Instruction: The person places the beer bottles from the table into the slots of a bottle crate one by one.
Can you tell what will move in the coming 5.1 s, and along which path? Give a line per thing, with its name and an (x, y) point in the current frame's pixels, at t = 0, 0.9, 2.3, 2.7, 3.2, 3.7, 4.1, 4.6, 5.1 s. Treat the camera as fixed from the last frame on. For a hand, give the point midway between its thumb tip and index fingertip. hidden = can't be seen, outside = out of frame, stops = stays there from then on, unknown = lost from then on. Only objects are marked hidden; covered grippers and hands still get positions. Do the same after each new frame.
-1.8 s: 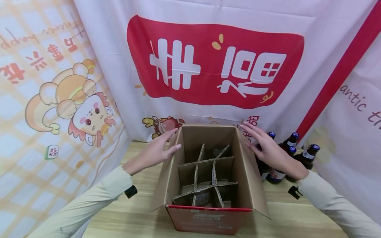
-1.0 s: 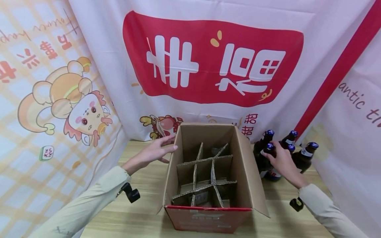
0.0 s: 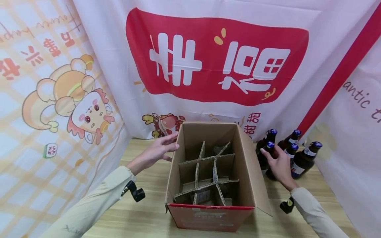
brown beer bottle with blue cap: (265, 159) (273, 152) (227, 122) (207, 132) (193, 139) (190, 147) (190, 153) stops
right hand: (261, 149) (276, 133) (229, 95) (205, 107) (187, 119) (187, 137) (187, 147) (185, 143) (192, 133)

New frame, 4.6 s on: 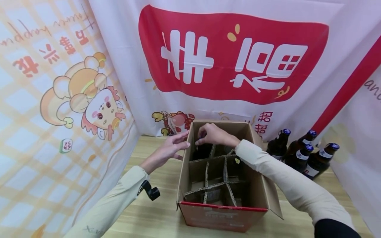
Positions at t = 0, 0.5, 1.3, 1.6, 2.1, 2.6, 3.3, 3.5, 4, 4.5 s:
right hand: (195, 142) (202, 132) (229, 124) (239, 122) (260, 118) (273, 120) (278, 127) (279, 127) (278, 133) (274, 134)

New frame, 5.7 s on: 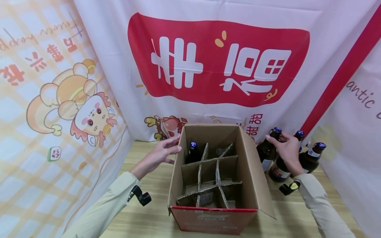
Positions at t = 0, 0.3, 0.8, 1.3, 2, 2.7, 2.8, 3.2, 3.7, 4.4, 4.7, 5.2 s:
brown beer bottle with blue cap: (267, 151) (271, 150) (274, 141) (267, 128) (241, 117) (215, 134) (215, 135) (214, 137) (212, 145) (212, 151) stops
right hand: (270, 139) (274, 134) (273, 122) (272, 105) (245, 88) (215, 108) (213, 110) (210, 113) (203, 131) (206, 146) stops

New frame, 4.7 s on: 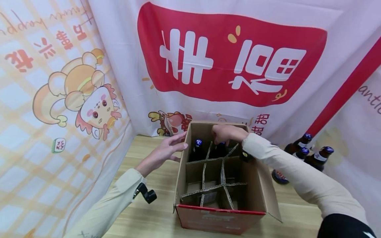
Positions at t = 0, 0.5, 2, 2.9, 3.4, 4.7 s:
brown beer bottle with blue cap: (283, 174) (283, 174) (283, 174) (283, 174) hidden (276, 152)
right hand: (213, 142) (215, 145) (246, 113) (273, 127) unknown

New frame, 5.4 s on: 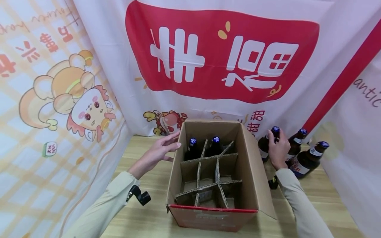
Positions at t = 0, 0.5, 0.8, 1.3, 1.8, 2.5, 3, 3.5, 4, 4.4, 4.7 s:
brown beer bottle with blue cap: (267, 146) (267, 146) (266, 146) (267, 146) (268, 151) (271, 149) (281, 135) (281, 128) (260, 134) (248, 134) (232, 143)
right hand: (269, 130) (268, 132) (267, 132) (269, 134) (271, 139) (275, 128) (290, 107) (291, 95) (267, 95) (254, 96) (236, 107)

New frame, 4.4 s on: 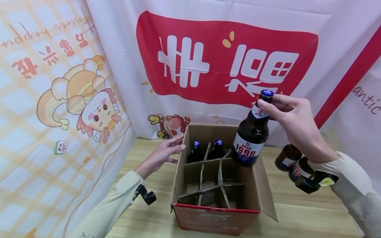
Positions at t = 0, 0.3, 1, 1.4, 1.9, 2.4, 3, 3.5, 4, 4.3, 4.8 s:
brown beer bottle with blue cap: (251, 135) (237, 143) (212, 154) (201, 159) (194, 159) (192, 162) (190, 168) (189, 171) (190, 178) stops
right hand: (256, 100) (240, 110) (209, 125) (199, 127) (193, 130) (190, 135) (186, 146) (185, 154) (186, 167) (184, 172) (187, 170)

